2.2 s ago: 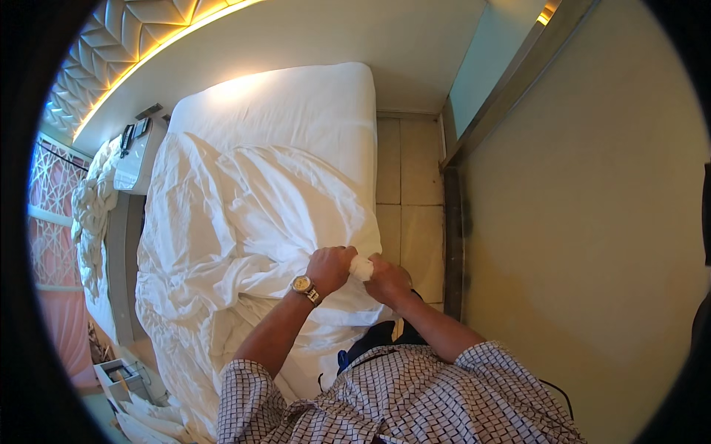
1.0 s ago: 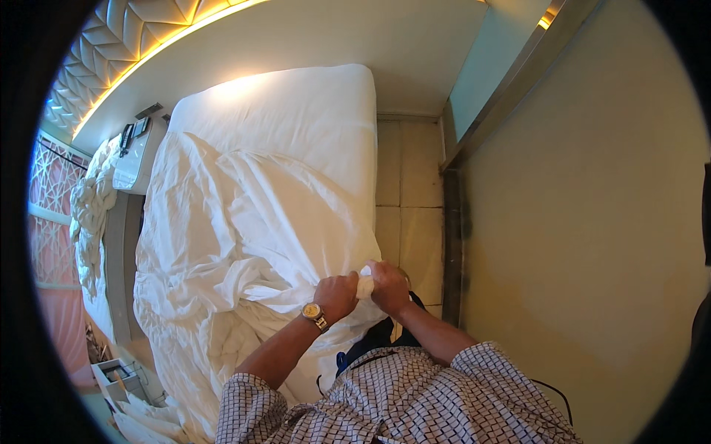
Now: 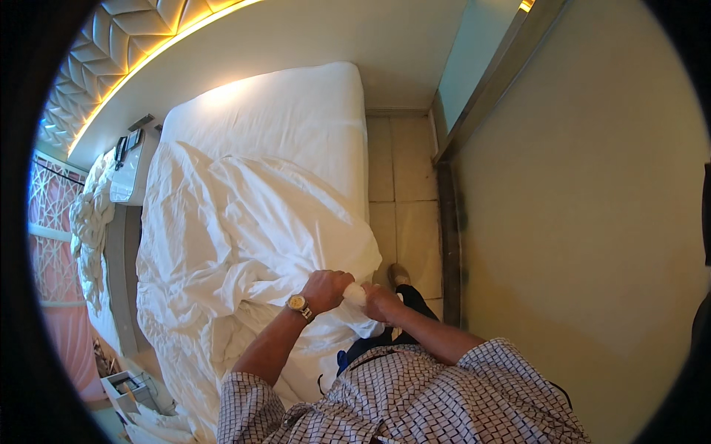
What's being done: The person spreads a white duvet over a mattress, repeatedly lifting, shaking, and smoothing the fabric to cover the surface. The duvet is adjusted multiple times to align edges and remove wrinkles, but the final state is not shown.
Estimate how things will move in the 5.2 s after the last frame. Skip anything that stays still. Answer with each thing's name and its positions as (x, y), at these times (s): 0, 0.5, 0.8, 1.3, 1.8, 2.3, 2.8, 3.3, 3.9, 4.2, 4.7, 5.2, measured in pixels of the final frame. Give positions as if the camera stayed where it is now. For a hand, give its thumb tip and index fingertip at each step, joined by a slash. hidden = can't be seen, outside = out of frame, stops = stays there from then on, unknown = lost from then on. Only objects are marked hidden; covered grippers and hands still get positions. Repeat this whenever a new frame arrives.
white duvet with cover: (258, 250) (254, 251) (253, 255) (256, 257) (251, 263) (238, 268) (235, 269) (242, 260) (272, 256) (275, 257) (274, 249) (273, 246)
left hand: (342, 289)/(348, 285) (357, 278)/(357, 267) (320, 289)/(333, 283) (361, 310)/(358, 299) (317, 291)/(315, 282) (337, 311)/(329, 303) (336, 281)/(336, 273) (339, 284)/(332, 273) (336, 326)/(331, 315) (336, 336)/(332, 323) (334, 299)/(335, 290) (317, 305)/(317, 294)
right hand: (365, 304)/(362, 291) (361, 276)/(365, 263) (346, 291)/(352, 273) (338, 324)/(330, 301) (356, 292)/(364, 276) (359, 274)/(364, 259) (356, 290)/(357, 268) (363, 273)/(361, 267) (349, 329)/(348, 319) (353, 328)/(353, 322) (344, 314)/(344, 301) (323, 324)/(327, 308)

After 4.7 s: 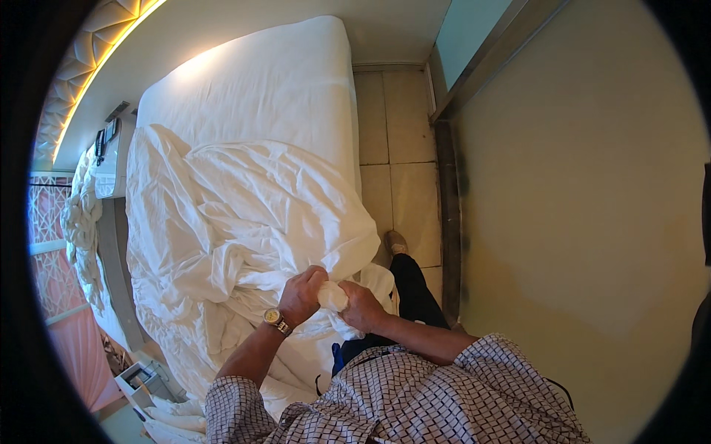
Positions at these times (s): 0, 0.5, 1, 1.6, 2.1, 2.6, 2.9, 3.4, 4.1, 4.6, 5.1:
white duvet with cover: (253, 240) (252, 237) (217, 245) (203, 265) (168, 249) (191, 206) (210, 198) (208, 197) (208, 211) (197, 204) (197, 204)
left hand: (324, 290)/(325, 281) (306, 298)/(305, 287) (233, 275)/(219, 261) (231, 344)/(215, 336) (230, 321)/(213, 311) (262, 240)/(251, 230) (277, 239)/(269, 230) (270, 246)/(261, 240) (268, 243)/(259, 238) (271, 230)/(257, 224) (267, 224)/(264, 213)
right hand: (336, 306)/(335, 291) (314, 320)/(317, 301) (246, 324)/(244, 292) (307, 247)/(308, 252) (232, 82)/(255, 78) (268, 81)/(270, 63) (304, 84)/(304, 70) (274, 55)/(283, 48) (278, 159)/(285, 163) (288, 228)/(269, 195) (302, 211)/(290, 196)

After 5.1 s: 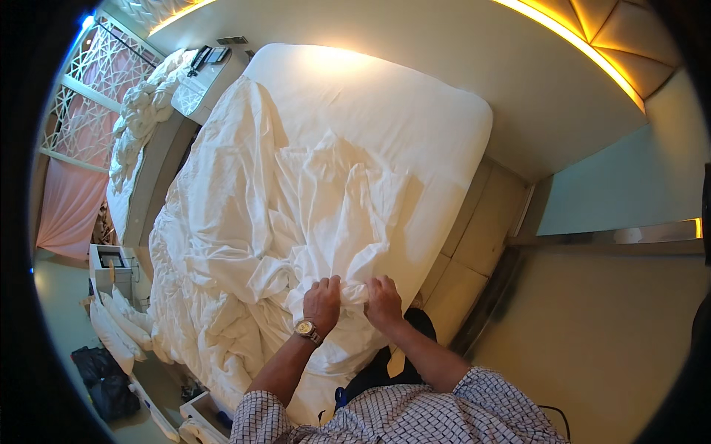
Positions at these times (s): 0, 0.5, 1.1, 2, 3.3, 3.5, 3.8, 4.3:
white duvet with cover: (276, 231) (270, 240) (253, 247) (245, 265) (256, 246) stops
left hand: (334, 291)/(338, 281) (339, 302)/(343, 290) (344, 305)/(348, 294) (338, 283)/(340, 264) (337, 305)/(340, 300) (335, 309)/(338, 303) (340, 314)/(341, 307) (338, 306)/(338, 301)
right hand: (369, 296)/(368, 280) (363, 318)/(361, 297) (374, 305)/(369, 295) (370, 282)/(369, 271) (371, 313)/(366, 301) (365, 322)/(362, 308) (371, 317)/(369, 307) (360, 318)/(362, 305)

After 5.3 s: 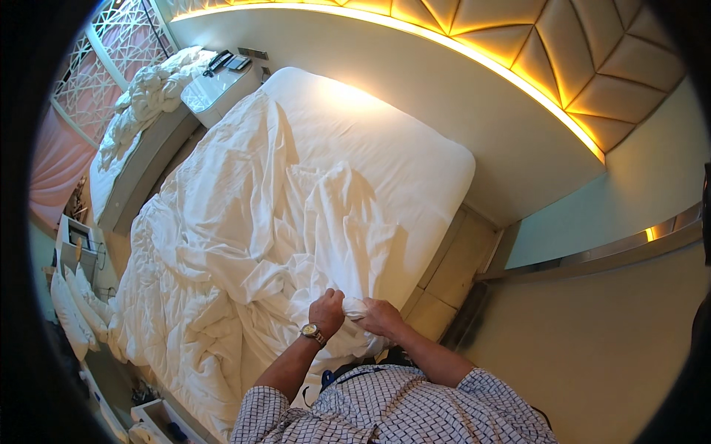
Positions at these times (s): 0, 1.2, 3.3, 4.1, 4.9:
left hand: (341, 304)/(340, 299) (340, 303)/(342, 299) (346, 311)/(344, 308) (354, 327)/(357, 317) (348, 316)/(347, 308)
right hand: (358, 318)/(363, 308) (363, 317)/(368, 310) (367, 319)/(371, 309) (377, 327)/(373, 315) (363, 326)/(365, 314)

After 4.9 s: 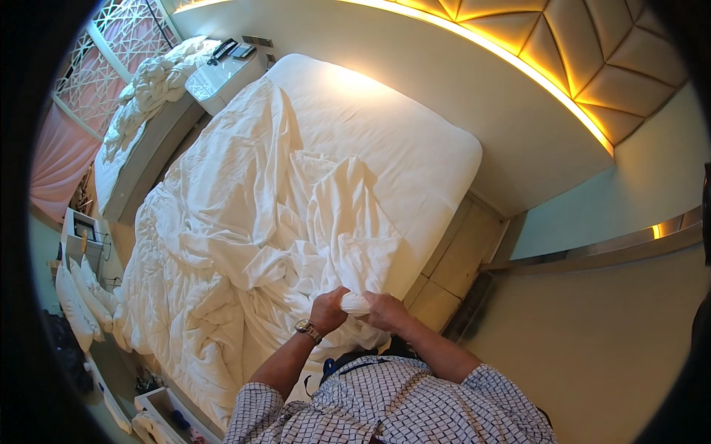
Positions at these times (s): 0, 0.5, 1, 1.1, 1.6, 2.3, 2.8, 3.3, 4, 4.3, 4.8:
left hand: (349, 303)/(349, 295) (349, 296)/(345, 294) (354, 299)/(355, 296) (353, 300)/(352, 298) (348, 304)/(350, 299) (356, 321)/(352, 312) (343, 302)/(343, 301) (349, 312)/(347, 305) (348, 304)/(344, 303) (354, 309)/(350, 308) (348, 304)/(348, 302)
right hand: (365, 314)/(366, 301) (370, 306)/(373, 298) (358, 302)/(358, 284) (363, 300)/(362, 285) (370, 312)/(368, 304) (371, 309)/(370, 305) (356, 325)/(362, 309) (368, 315)/(365, 307) (362, 315)/(367, 306) (369, 309)/(370, 302) (370, 317)/(370, 307)

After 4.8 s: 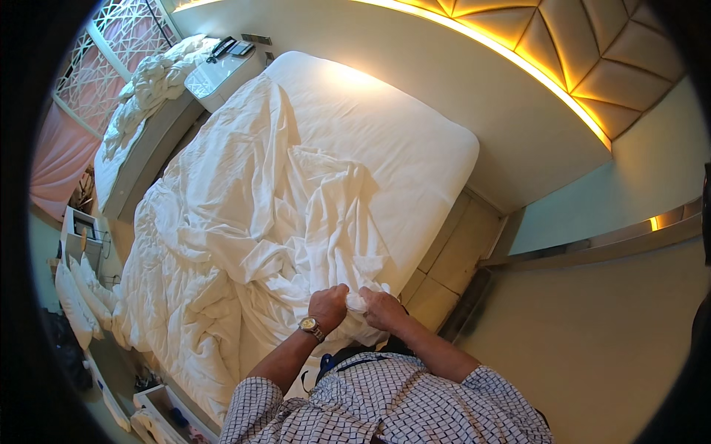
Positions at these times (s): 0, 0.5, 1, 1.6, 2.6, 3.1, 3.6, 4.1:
left hand: (344, 296)/(344, 294) (347, 301)/(344, 297) (348, 309)/(343, 303) (341, 304)/(341, 301) (343, 306)/(341, 305) (353, 318)/(348, 310) (343, 305)/(342, 305) (344, 308)/(342, 295)
right hand: (366, 309)/(366, 299) (357, 303)/(363, 292) (361, 294)/(357, 285) (373, 303)/(370, 295) (369, 313)/(366, 308) (368, 317)/(368, 310) (365, 314)/(364, 306) (359, 310)/(363, 297)

